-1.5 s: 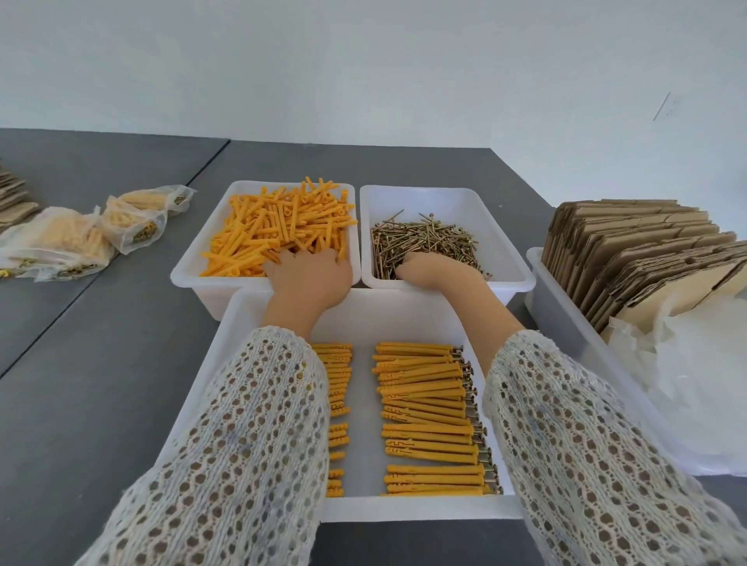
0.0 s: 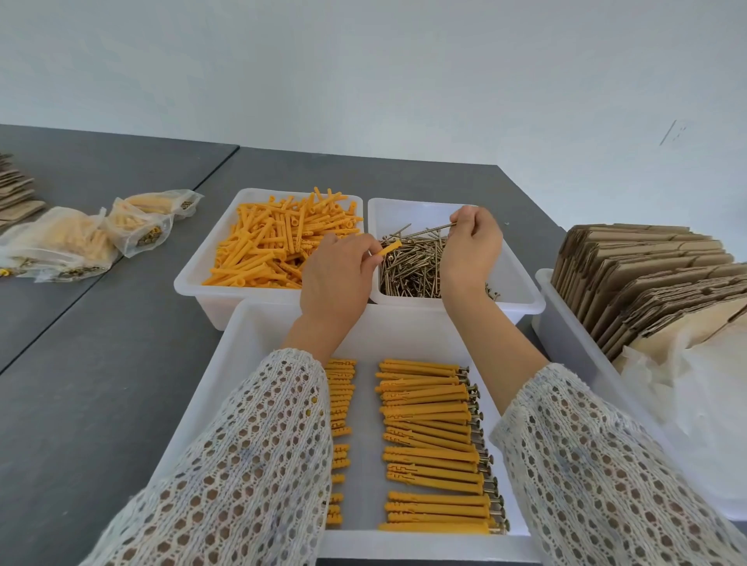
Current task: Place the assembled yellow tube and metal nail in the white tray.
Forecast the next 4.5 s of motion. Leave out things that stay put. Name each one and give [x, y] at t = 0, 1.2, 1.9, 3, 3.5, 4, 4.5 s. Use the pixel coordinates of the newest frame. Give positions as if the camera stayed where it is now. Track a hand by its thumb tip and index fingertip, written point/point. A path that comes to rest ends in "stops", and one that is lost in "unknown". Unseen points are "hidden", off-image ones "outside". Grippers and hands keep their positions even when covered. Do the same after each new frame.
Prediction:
yellow plastic tube: [384, 251] hidden [385, 248] [385, 252] [387, 250] [380, 226] [442, 437]
metal nail: [431, 230] [367, 261] [438, 231] [435, 230] [443, 227] [386, 205] [482, 397]
left hand: [377, 250]/[377, 252] [351, 259]/[342, 252] [376, 246]/[377, 257] [378, 249]/[382, 256] [377, 248]/[382, 257] [377, 231]/[386, 237] [462, 427]/[451, 422]
right hand: [471, 212]/[449, 221] [373, 246]/[351, 253] [456, 224]/[431, 231] [449, 221]/[427, 229] [464, 219]/[442, 225] [434, 208]/[413, 221] [447, 251]/[435, 247]

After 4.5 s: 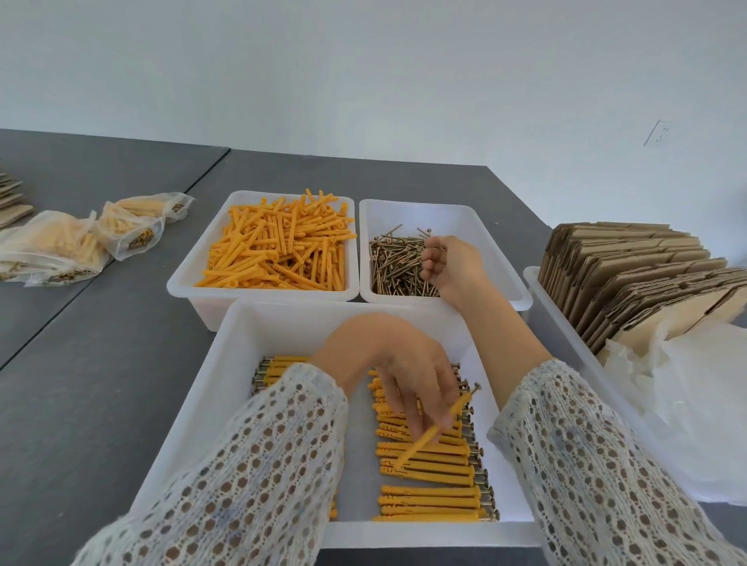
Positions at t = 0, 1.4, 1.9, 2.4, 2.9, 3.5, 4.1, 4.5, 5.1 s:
left hand: [452, 421]/[441, 417] [333, 269]/[337, 276] [348, 261]/[357, 259] [349, 252]/[358, 246] [356, 249]/[356, 265] [363, 248]/[351, 279] [362, 244]/[361, 240] [325, 214]/[342, 254] [384, 248]/[369, 284]
right hand: [437, 250]/[425, 247] [393, 290]/[419, 276] [404, 293]/[414, 293] [383, 282]/[388, 287] [380, 279]/[405, 283] [424, 224]/[409, 231] [409, 229]/[397, 236] stops

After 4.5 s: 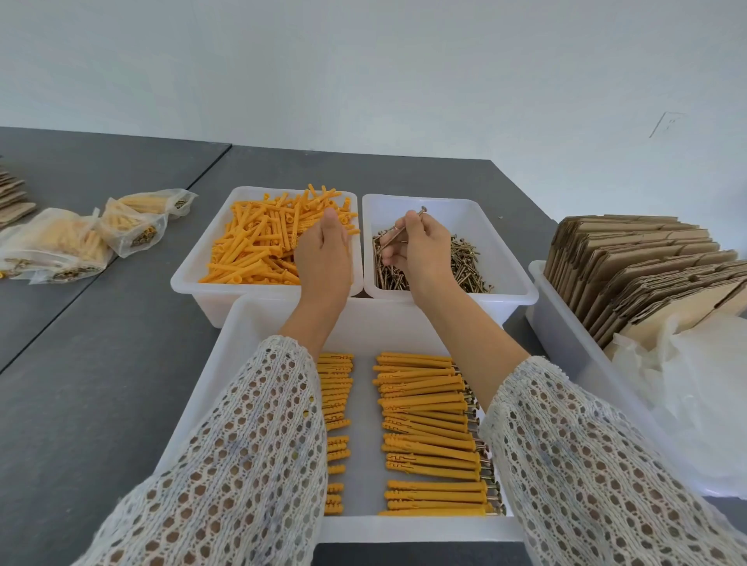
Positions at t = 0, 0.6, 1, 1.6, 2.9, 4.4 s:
yellow plastic tube: hidden hidden hidden [383, 299] [429, 377] [423, 388]
metal nail: [404, 229] [407, 232] [391, 226] [404, 241] [466, 363] [466, 376]
left hand: [329, 209]/[346, 249] [388, 243]/[374, 279] [383, 237]/[373, 278] [402, 255]/[395, 290] [465, 381]/[430, 372] [387, 239]/[390, 254]
right hand: [412, 219]/[397, 228] [415, 223]/[400, 231] [384, 229]/[374, 249] [438, 223]/[412, 234] [426, 242]/[419, 235] [415, 276]/[422, 285]

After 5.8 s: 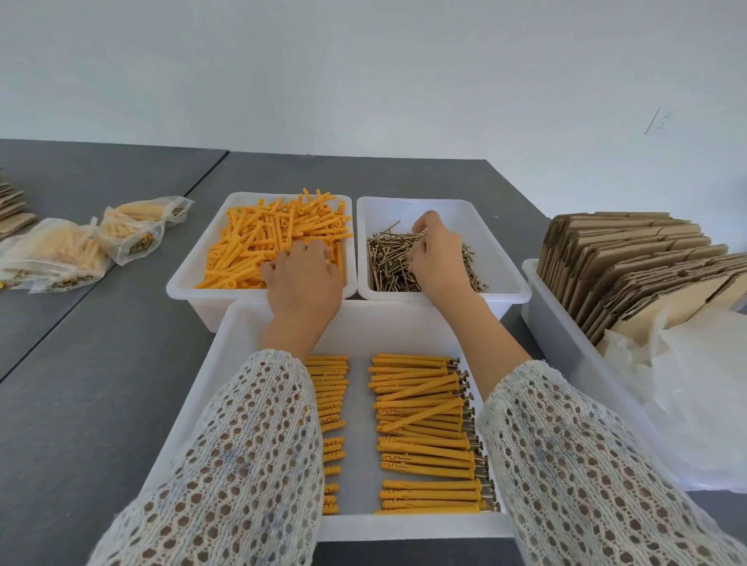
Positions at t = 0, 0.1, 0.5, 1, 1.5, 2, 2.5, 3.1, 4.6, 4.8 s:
yellow plastic tube: hidden hidden hidden [373, 229] [370, 239] [372, 253] [369, 258] [365, 234] [379, 252] [388, 252]
metal nail: hidden [424, 232] [427, 233] [417, 233] [415, 240] [417, 240] [401, 244] [424, 237] [391, 240] [409, 244]
left hand: [321, 257]/[326, 255] [317, 248]/[329, 241] [324, 235]/[341, 220] [363, 225]/[374, 222] [372, 239]/[367, 264] [379, 250]/[369, 270] [381, 253]/[367, 272] [372, 224]/[373, 233] [382, 249]/[368, 283] [393, 252]/[377, 281]
right hand: [432, 245]/[418, 232] [432, 243]/[422, 226] [435, 244]/[425, 226] [436, 218]/[435, 213] [432, 229]/[429, 229] [448, 232]/[442, 231] [426, 224]/[425, 227] [455, 226]/[453, 228] [400, 219]/[397, 235] [431, 212]/[414, 239]

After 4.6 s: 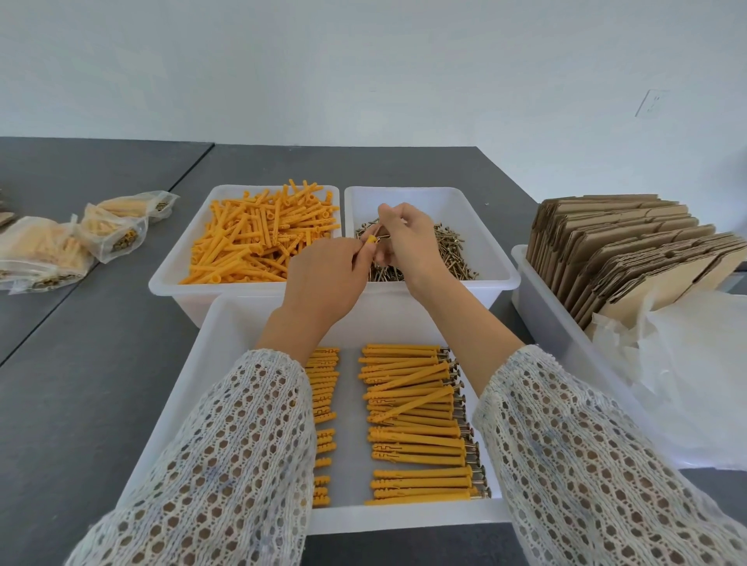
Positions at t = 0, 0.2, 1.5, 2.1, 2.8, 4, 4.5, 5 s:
yellow plastic tube: [365, 242] [374, 242] [414, 410] [418, 398] hidden hidden hidden hidden
metal nail: [377, 230] [395, 233] hidden hidden hidden hidden hidden hidden
yellow plastic tube: hidden hidden hidden hidden hidden [371, 254] [364, 260] [316, 229]
left hand: [369, 239]/[355, 274] [380, 242]/[363, 272] [438, 410]/[422, 380] [441, 402]/[425, 381] [319, 268]/[309, 276] [363, 249]/[355, 259] [356, 243]/[353, 247] [310, 199]/[322, 210]
right hand: [386, 208]/[384, 224] [418, 200]/[401, 228] [416, 235]/[404, 235] [414, 235]/[400, 237] [379, 270]/[387, 262] [374, 279]/[390, 276] [376, 274]/[395, 274] [386, 268]/[402, 267]

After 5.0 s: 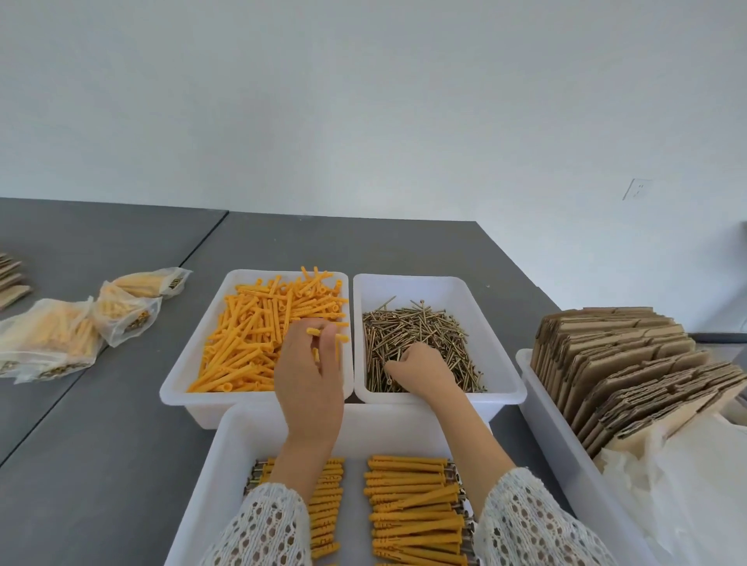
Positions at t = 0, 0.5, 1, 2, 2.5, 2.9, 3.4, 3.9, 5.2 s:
yellow plastic tube: [327, 335] [376, 375] [377, 435] [385, 521] [406, 506] [420, 496] stops
metal nail: hidden [410, 342] [433, 384] [392, 464] [434, 477] [464, 487] stops
left hand: [326, 321]/[337, 330] [356, 394]/[350, 392] [355, 462]/[383, 450] [392, 516]/[399, 524] [424, 523]/[438, 525] [430, 458]/[412, 469] [309, 374]/[305, 371] [302, 366]/[316, 358] [373, 368]/[370, 365]
right hand: [392, 367]/[409, 370] [412, 339]/[406, 348] [427, 388]/[420, 392] [472, 446]/[445, 448] [497, 462]/[473, 465] [488, 449]/[466, 453] [440, 368]/[436, 365] [442, 375]/[443, 389] [410, 344]/[413, 328]

